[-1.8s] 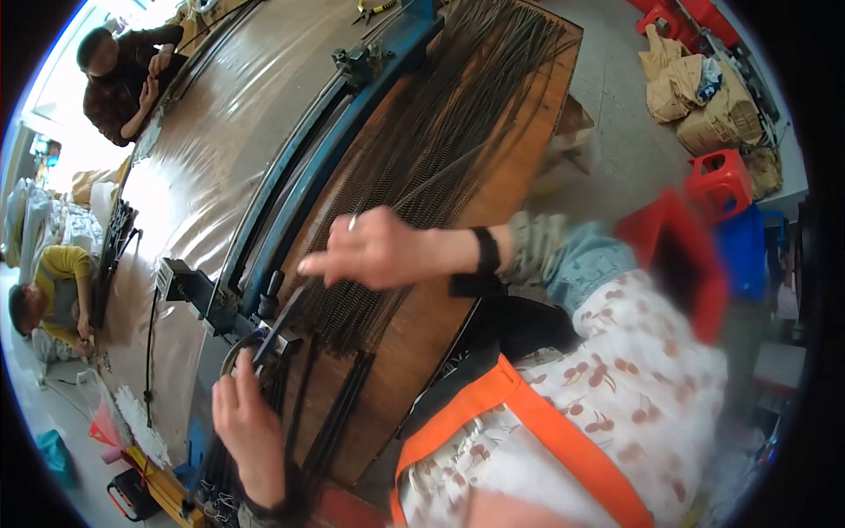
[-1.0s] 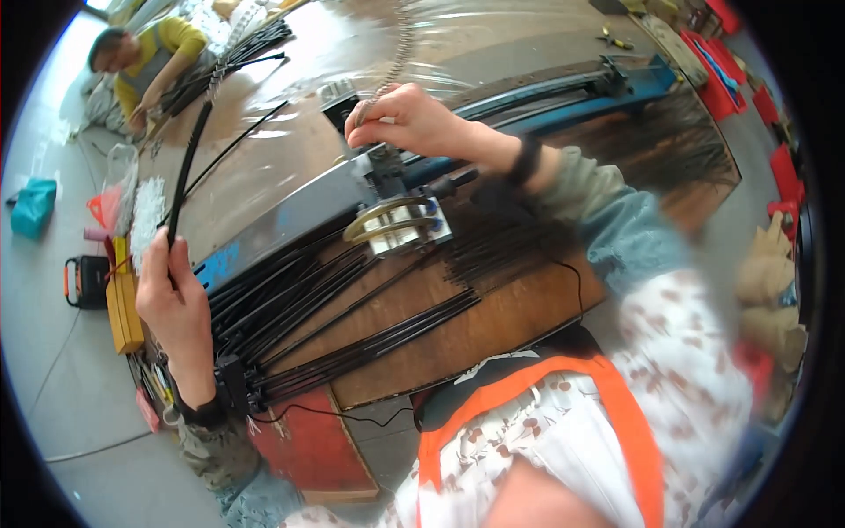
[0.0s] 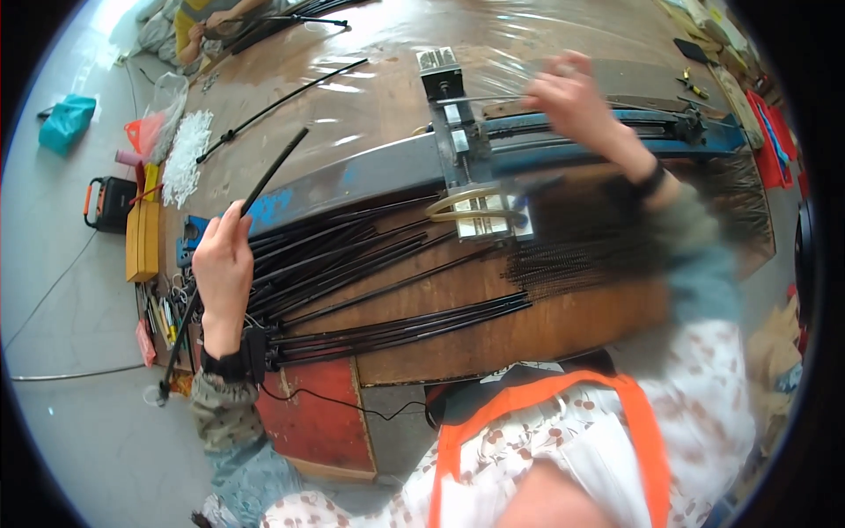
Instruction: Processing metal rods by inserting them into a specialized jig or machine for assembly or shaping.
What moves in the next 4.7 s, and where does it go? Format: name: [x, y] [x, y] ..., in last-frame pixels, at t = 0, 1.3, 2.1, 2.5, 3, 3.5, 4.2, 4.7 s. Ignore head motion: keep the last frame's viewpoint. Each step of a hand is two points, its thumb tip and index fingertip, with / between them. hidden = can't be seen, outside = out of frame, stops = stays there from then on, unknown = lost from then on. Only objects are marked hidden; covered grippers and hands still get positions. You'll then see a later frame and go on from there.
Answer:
black metal rod: [222, 240] [308, 180] hidden hidden [265, 85] stops
black metal rod: [403, 337] [403, 337] [403, 337] [419, 317] [463, 164] [318, 119] [191, 213] [295, 165]
long coil spring: hidden hidden hidden [639, 228] [685, 209] [644, 137] outside [583, 95]
left hand: [248, 216]/[244, 198] [403, 145]/[388, 152] [412, 273]/[403, 266] [440, 316]/[448, 299] [464, 173]/[487, 152] [356, 112]/[359, 89] [194, 216]/[189, 197] [354, 145]/[352, 137]
right hand: [531, 99]/[532, 102] [579, 192]/[577, 173] [558, 308]/[546, 299] [578, 259]/[568, 252] [610, 188]/[621, 167] [625, 150]/[626, 133] [404, 117]/[408, 114] [659, 96]/[658, 94]

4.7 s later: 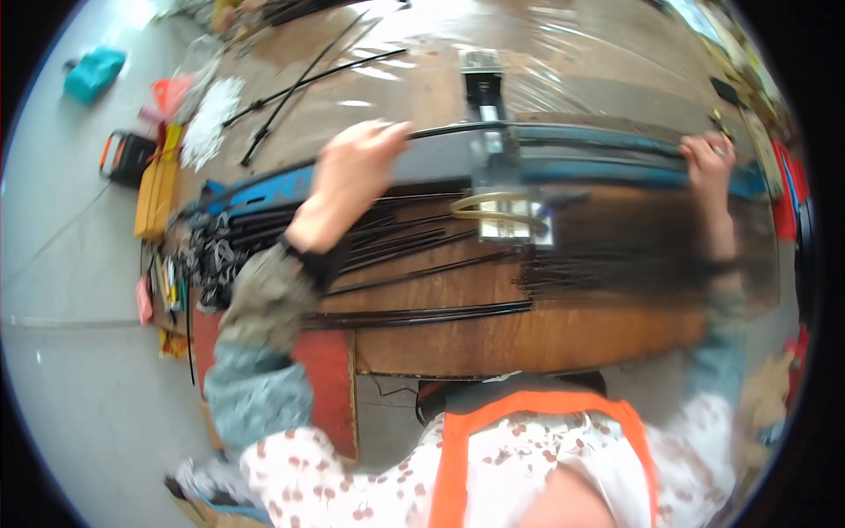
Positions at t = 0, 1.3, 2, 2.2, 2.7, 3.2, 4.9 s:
black metal rod: [337, 156] [370, 152] [401, 127] [413, 118] [452, 91] hidden hidden
black metal rod: [403, 321] [403, 321] [403, 321] [390, 319] [464, 231] [453, 238] [236, 195]
long coil spring: hidden hidden hidden hidden [689, 281] [673, 264] outside
left hand: [393, 145]/[393, 137] [433, 139]/[418, 145] [411, 218]/[403, 204] [454, 319]/[451, 306] [468, 234]/[501, 205] [464, 241]/[497, 218] [242, 195]/[236, 182]
right hand: [685, 146]/[685, 145] [587, 214]/[590, 195] [556, 321]/[552, 313] [564, 301]/[555, 284] [617, 239]/[631, 238] [605, 246]/[613, 240] [428, 133]/[433, 126]

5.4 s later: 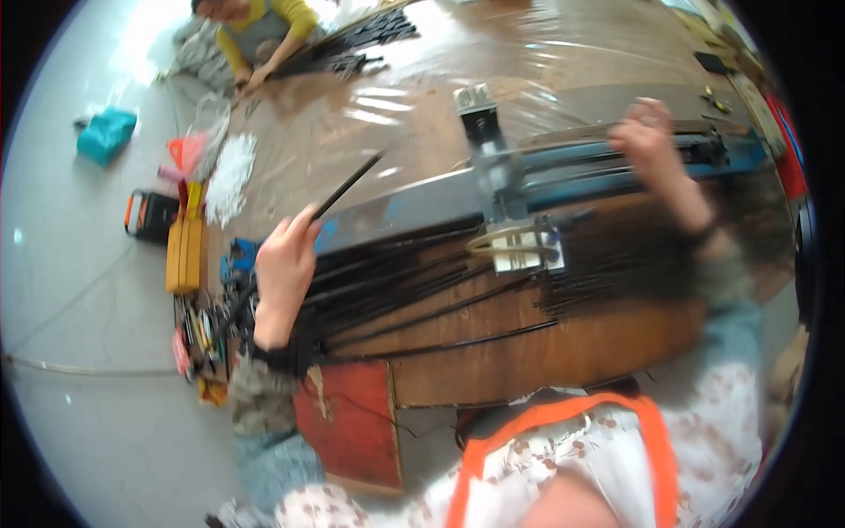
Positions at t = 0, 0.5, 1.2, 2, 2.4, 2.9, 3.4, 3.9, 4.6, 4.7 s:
black metal rod: [291, 240] [374, 198] [377, 195] [359, 176] [397, 156] [481, 115] [481, 115] hidden hidden hidden
long coil spring: [568, 129] [613, 145] hidden hidden hidden hidden hidden hidden hidden hidden
black metal rod: [429, 348] [429, 348] [429, 348] [429, 348] [426, 338] [399, 234] [291, 206] [247, 275] [338, 219] [371, 195]
long coil spring: hidden hidden hidden hidden [650, 259] [713, 262] [668, 175] [422, 21] [613, 140] [625, 136]
left hand: [322, 222]/[321, 205] [456, 177]/[444, 182] [444, 174]/[433, 179] [395, 198]/[388, 187] [458, 332]/[481, 305] [475, 255]/[508, 225] [348, 203]/[353, 184] [250, 279]/[242, 260] [372, 222]/[373, 208] [431, 192]/[422, 190]
right hand: [622, 137]/[620, 138] [683, 139]/[686, 139] [625, 212]/[622, 193] [576, 331]/[575, 327] [599, 288]/[591, 272] [631, 252]/[643, 232] [642, 191]/[646, 174] [447, 172]/[450, 166] [677, 132]/[676, 131] [688, 134]/[688, 133]

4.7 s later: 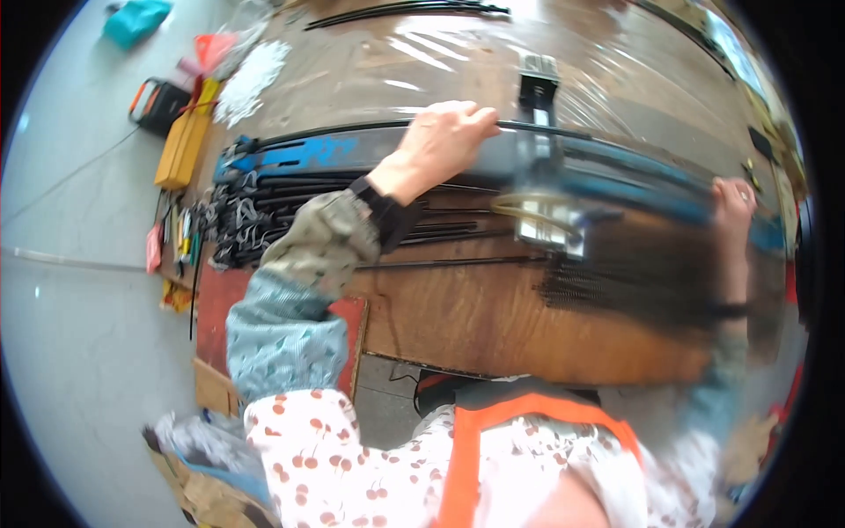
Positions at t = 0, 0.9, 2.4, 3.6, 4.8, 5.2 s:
black metal rod: [409, 124] [397, 136] [413, 22] stops
black metal rod: [409, 265] [409, 265] [404, 269] [435, 279] [590, 116] [595, 165]
long coil spring: hidden hidden hidden [677, 310] [726, 268] [754, 306]
left hand: [481, 135]/[473, 131] [488, 138]/[474, 136] [471, 266]/[467, 258] [508, 297]/[517, 286] [652, 175]/[691, 182] [652, 208]/[669, 204]
right hand: [716, 185]/[716, 184] [682, 197]/[679, 173] [588, 253]/[602, 236] [586, 310]/[604, 289] [717, 258]/[727, 245] [745, 281]/[752, 282]

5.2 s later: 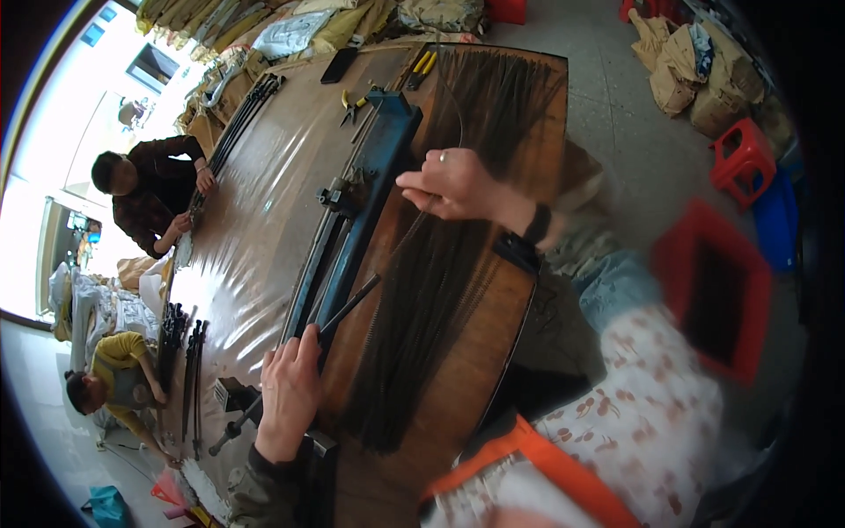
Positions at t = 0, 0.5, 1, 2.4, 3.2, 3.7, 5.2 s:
black metal rod: [288, 370] [256, 377] [258, 432] outside [255, 461] [256, 466] [247, 449]
long coil spring: [449, 165] [381, 267] [395, 269] [270, 364] [314, 284] hidden hidden
left hand: [306, 355]/[305, 334] [267, 371]/[261, 343] [271, 426]/[267, 397] [248, 516]/[236, 509] [269, 423]/[269, 428] [266, 424]/[267, 431] [381, 480]/[369, 476]
right hand: [416, 187]/[412, 180] [361, 280]/[336, 253] [334, 343]/[314, 322] [277, 324]/[275, 326] [350, 214]/[337, 213] [359, 366]/[332, 362] [387, 408]/[399, 401]

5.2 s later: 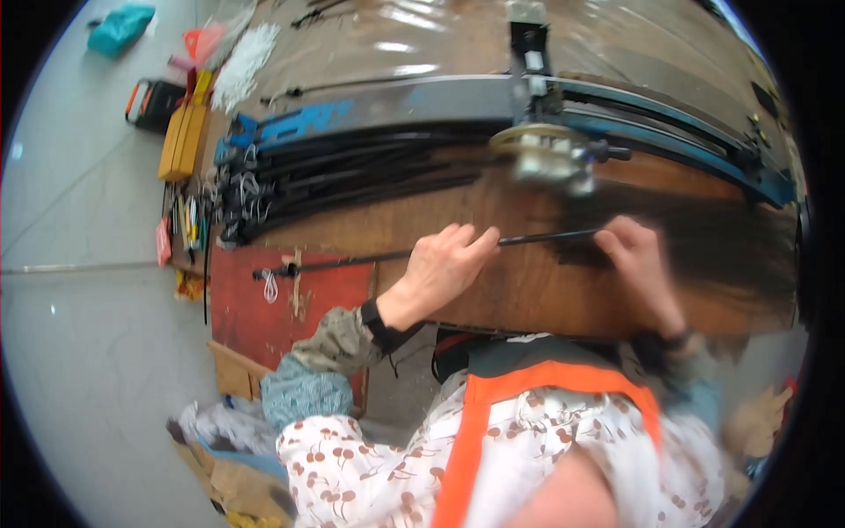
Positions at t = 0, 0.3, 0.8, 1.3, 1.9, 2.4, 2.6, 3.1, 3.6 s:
black metal rod: [436, 249] [466, 252] [476, 263] [554, 210] [572, 151] [594, 184] [575, 164] [375, 112] [350, 167]
long coil spring: hidden [673, 247] [662, 251] [684, 263] [699, 240] [685, 242] [693, 247] [626, 68] [547, 69]
left hand: [488, 254]/[489, 240] [483, 262]/[496, 235] [506, 280]/[510, 268] [570, 224]/[580, 214] [593, 165]/[623, 159] [597, 180]/[623, 175] [567, 157]/[600, 150] [387, 106]/[385, 83] [359, 160]/[355, 140]
right hand: [601, 236]/[606, 243] [582, 249]/[584, 242] [597, 279]/[592, 258] [619, 257]/[644, 206] [676, 199]/[693, 182] [651, 213]/[667, 201] [652, 211]/[673, 195] [592, 124]/[588, 118] [536, 130]/[547, 126]

